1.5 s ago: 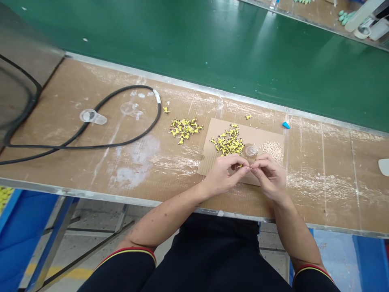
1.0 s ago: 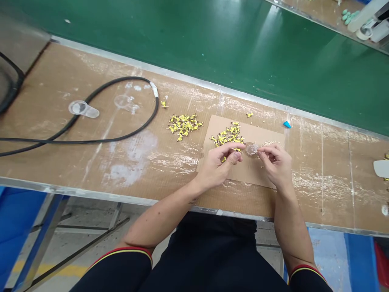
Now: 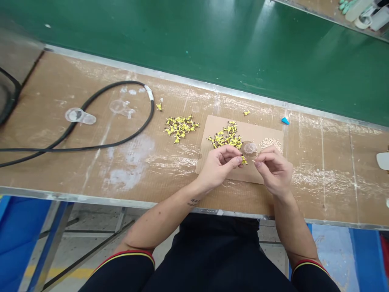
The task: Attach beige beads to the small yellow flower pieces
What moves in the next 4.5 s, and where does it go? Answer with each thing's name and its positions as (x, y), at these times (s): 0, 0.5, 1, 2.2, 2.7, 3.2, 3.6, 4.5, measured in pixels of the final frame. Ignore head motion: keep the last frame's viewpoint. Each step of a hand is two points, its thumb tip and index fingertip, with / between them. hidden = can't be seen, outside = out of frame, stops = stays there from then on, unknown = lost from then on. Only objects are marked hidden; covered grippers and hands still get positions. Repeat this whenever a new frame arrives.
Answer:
left hand: (248, 160)/(240, 158) (252, 164)/(243, 163) (250, 164)/(245, 164) (244, 165)/(248, 168) (179, 129)/(180, 126) (267, 206)/(268, 209) (263, 208)/(269, 216) (261, 206)/(268, 218)
right hand: (255, 161)/(253, 162) (249, 162)/(248, 164) (249, 162)/(247, 163) (248, 166)/(249, 168) (273, 174)/(276, 149) (261, 226)/(288, 220) (248, 222)/(269, 235) (237, 227)/(260, 231)

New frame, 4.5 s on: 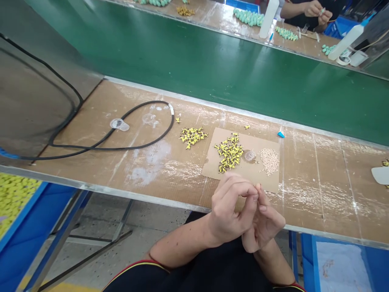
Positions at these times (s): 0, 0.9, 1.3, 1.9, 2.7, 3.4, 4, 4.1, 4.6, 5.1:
left hand: (253, 192)/(258, 199) (258, 198)/(261, 204) (257, 196)/(261, 199) (254, 196)/(259, 199) (244, 188)/(247, 197) (247, 193)/(250, 199) (240, 190)/(245, 199) (240, 190)/(245, 199) (243, 193)/(245, 202) (243, 196)/(246, 204)
right hand: (236, 221)/(254, 219) (240, 220)/(256, 221) (229, 219)/(251, 210) (238, 222)/(261, 220) (244, 208)/(245, 216) (250, 224)/(262, 211) (237, 219)/(250, 217) (233, 221)/(249, 216) (240, 234)/(254, 211) (239, 248)/(254, 212)

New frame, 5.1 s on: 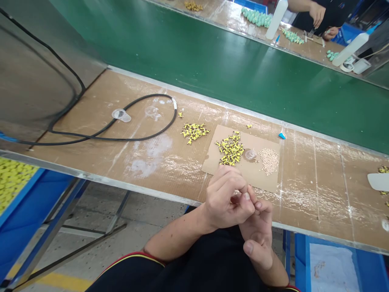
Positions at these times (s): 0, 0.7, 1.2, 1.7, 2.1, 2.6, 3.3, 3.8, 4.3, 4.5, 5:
left hand: (244, 192)/(247, 200) (245, 187)/(250, 194) (240, 188)/(244, 195) (242, 193)/(244, 200) (243, 194)/(244, 202) (240, 196)/(236, 204) (241, 196)/(249, 201) (235, 190)/(240, 198) (239, 196)/(246, 200) (242, 202)/(248, 200) (248, 201)/(249, 202)
right hand: (237, 243)/(253, 208) (239, 230)/(257, 211) (242, 231)/(256, 207) (259, 240)/(260, 206) (263, 243)/(258, 207) (273, 241)/(264, 206) (260, 248)/(261, 214) (240, 239)/(251, 216) (256, 246)/(261, 214) (256, 247)/(260, 215) (245, 233)/(256, 218)

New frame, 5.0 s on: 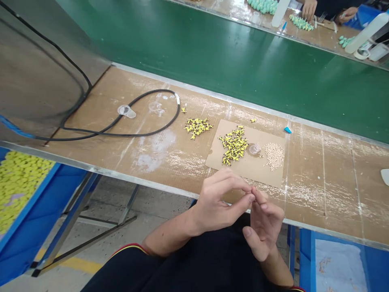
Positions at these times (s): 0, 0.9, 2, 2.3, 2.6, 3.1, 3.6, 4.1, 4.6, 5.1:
left hand: (251, 194)/(252, 195) (246, 194)/(247, 200) (245, 194)/(247, 203) (243, 196)/(244, 202) (244, 196)/(245, 203) (245, 197)/(249, 206) (245, 200)/(248, 208) (246, 193)/(252, 198) (244, 193)/(247, 200) (226, 196)/(225, 203)
right hand: (248, 226)/(259, 212) (240, 214)/(241, 219) (243, 213)/(248, 224) (243, 213)/(245, 225) (239, 216)/(244, 221) (239, 234)/(250, 218) unknown

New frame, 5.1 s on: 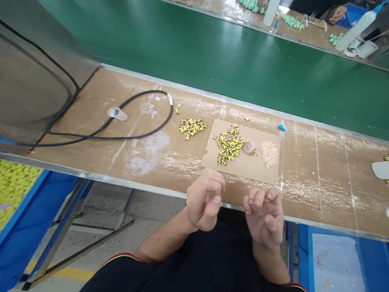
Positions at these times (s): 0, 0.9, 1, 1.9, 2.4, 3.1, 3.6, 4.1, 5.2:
left hand: (220, 196)/(220, 203) (219, 131)/(222, 133) (219, 129)/(221, 131) (217, 138)/(222, 139) (218, 138)/(220, 140) (217, 140)/(220, 140) (217, 141)/(220, 140) (214, 141)/(219, 139) (222, 142)/(233, 146)
right hand: (267, 220)/(267, 204) (295, 135)/(299, 137) (287, 138)/(294, 138) (311, 143)/(300, 147) (307, 146)/(306, 143) (310, 156)/(313, 140) (279, 148)/(274, 147) (276, 147)/(271, 147) (268, 153)/(264, 155)

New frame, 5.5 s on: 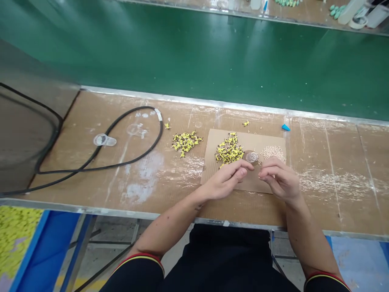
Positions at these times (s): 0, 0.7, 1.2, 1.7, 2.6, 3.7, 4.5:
small yellow and black flower piece: hidden hidden (225, 160) (227, 157) (244, 166) (244, 167) (250, 170)
tiny beige bead: (260, 177) (253, 173) (258, 158) (257, 157) (260, 166) (258, 171) (252, 169)
left hand: (248, 171)/(253, 173) (253, 173)/(247, 176) (228, 168)/(222, 159) (230, 161)/(233, 160) (249, 166)/(244, 165) (253, 174)/(251, 167) (254, 173)/(252, 170)
right hand: (261, 174)/(257, 178) (254, 172)/(252, 175) (261, 158)/(257, 160) (259, 158)/(256, 160) (261, 168)/(260, 169) (259, 172)/(257, 173) (254, 171)/(253, 175)

